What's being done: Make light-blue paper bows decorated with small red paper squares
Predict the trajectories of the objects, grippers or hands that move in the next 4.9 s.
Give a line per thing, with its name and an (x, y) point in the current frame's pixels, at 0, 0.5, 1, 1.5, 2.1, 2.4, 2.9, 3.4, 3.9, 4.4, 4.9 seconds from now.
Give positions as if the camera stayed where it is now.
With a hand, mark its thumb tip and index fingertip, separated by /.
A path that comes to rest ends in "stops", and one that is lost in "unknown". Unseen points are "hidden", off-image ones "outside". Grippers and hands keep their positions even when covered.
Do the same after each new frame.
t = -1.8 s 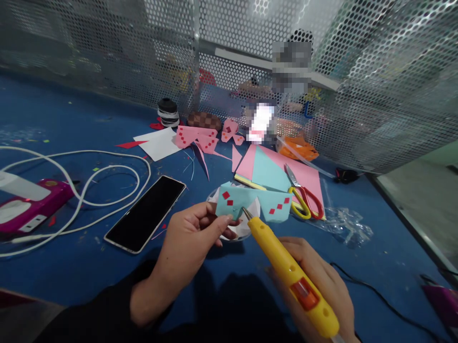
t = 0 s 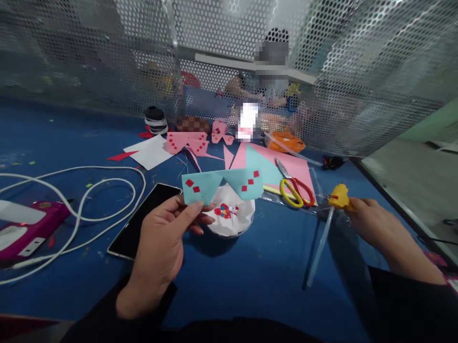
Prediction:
light-blue paper bow with red squares: (223, 181) (213, 175) (196, 168) (198, 169) (200, 170) (200, 170) (199, 170) (218, 145) (217, 155) stops
yellow hot glue gun: (341, 199) (349, 204) stops
left hand: (208, 200)/(205, 200) (197, 196)/(195, 196) (183, 189)/(183, 192) (185, 191)/(186, 192) (185, 192)/(185, 194) (184, 194)/(185, 194) (190, 192)/(188, 194) (205, 168)/(201, 171) (204, 175)/(200, 177) stops
right hand: (350, 207)/(345, 208) (351, 204)/(354, 189) (224, 208)/(224, 211) (210, 211)/(218, 215) (210, 212)/(218, 215) (214, 206)/(215, 211) (228, 199)/(232, 206) (236, 198)/(239, 200) (239, 199)/(236, 200) (237, 199)/(233, 199) (237, 198)/(237, 201)

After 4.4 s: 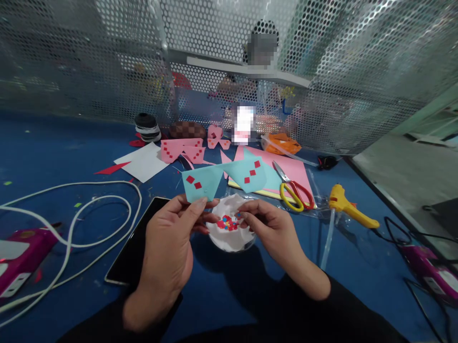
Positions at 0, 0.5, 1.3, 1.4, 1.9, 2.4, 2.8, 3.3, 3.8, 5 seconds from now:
light-blue paper bow with red squares: (223, 173) (222, 174) (223, 175) (223, 176) (237, 185) (268, 209) (278, 207) (270, 212) (262, 208) (259, 209)
small red paper square: hidden hidden (240, 213) (240, 212) hidden hidden hidden hidden (260, 223) (251, 226)
left hand: (211, 195)/(206, 198) (210, 196)/(206, 198) (208, 197)/(205, 200) (209, 197)/(205, 200) (221, 204)/(218, 206) (252, 223)/(249, 227) (259, 221)/(246, 226) (260, 231)/(263, 234) (256, 226)/(258, 225) (251, 229)/(257, 230)
right hand: (242, 213)/(238, 213) (242, 212)/(242, 215) (244, 212)/(240, 212) (246, 212)/(240, 211) (251, 226)/(245, 230) (277, 213)/(274, 218) (291, 209)/(285, 217) (281, 213)/(279, 222) (272, 222)/(265, 225) (272, 221)/(267, 224)

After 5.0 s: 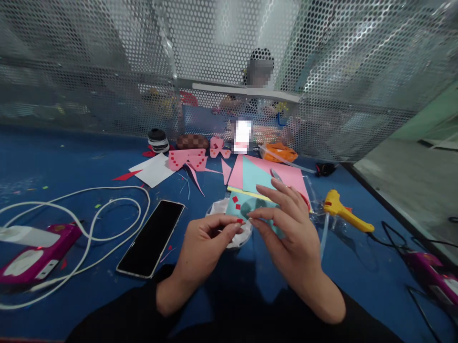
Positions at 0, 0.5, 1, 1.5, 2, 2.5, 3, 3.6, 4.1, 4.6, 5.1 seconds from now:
light-blue paper bow with red squares: (247, 206) (246, 206) (246, 207) (252, 212) (250, 214) (247, 212) (247, 213) (250, 215) (246, 218) stops
small red paper square: (240, 221) (242, 225) (249, 222) (256, 218) (253, 221) (243, 225) (243, 225) (245, 226) hidden hidden hidden
left hand: (241, 224)/(245, 225) (242, 228)/(248, 229) (241, 230)/(249, 230) (245, 230)/(248, 235) stops
right hand: (257, 216)/(252, 218) (251, 220)/(248, 226) (252, 221)/(249, 228) (262, 215)/(263, 221) (259, 218)/(260, 224) (251, 224)/(250, 228) (249, 224)/(249, 229) (263, 215)/(257, 211) (258, 218)/(254, 214) stops

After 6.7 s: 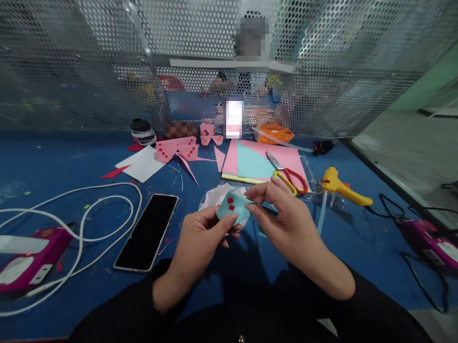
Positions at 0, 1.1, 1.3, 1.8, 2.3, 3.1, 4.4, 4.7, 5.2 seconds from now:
light-blue paper bow with red squares: (240, 205) (229, 184) (231, 183) (229, 187) (188, 151) hidden (177, 148) (181, 148) (174, 145)
left hand: (240, 214)/(240, 220) (214, 196)/(212, 201) (213, 196)/(212, 199) (188, 187)/(190, 174) (177, 147)/(180, 152) unknown
right hand: (253, 203)/(247, 198) (248, 191)/(255, 172) (252, 187)/(255, 173) (253, 188)/(258, 174) (275, 225)/(283, 193) (238, 243)/(228, 237) (239, 245)/(228, 242) (242, 246)/(231, 243) (284, 239)/(276, 230)

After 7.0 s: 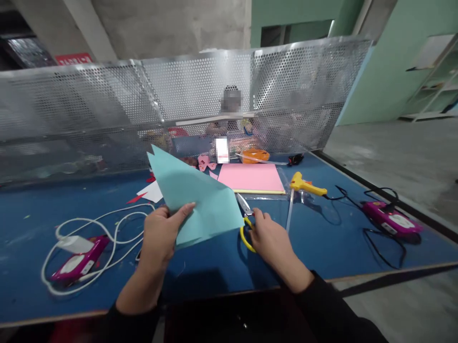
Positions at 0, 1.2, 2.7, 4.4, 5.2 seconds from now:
scissors with red and yellow handles: (248, 222) (256, 253) (256, 253) (256, 253) (269, 235)
light-blue paper sheet: (197, 202) (226, 246) (249, 235) (175, 259) (191, 246)
left hand: (196, 203)/(189, 205) (181, 238)/(198, 240) (245, 287)/(243, 251) (179, 254)/(172, 255) (192, 240)/(189, 229)
right hand: (255, 231)/(252, 215) (262, 224)/(248, 224) (250, 206)/(257, 210) (277, 229)/(275, 219) (263, 251)/(259, 220)

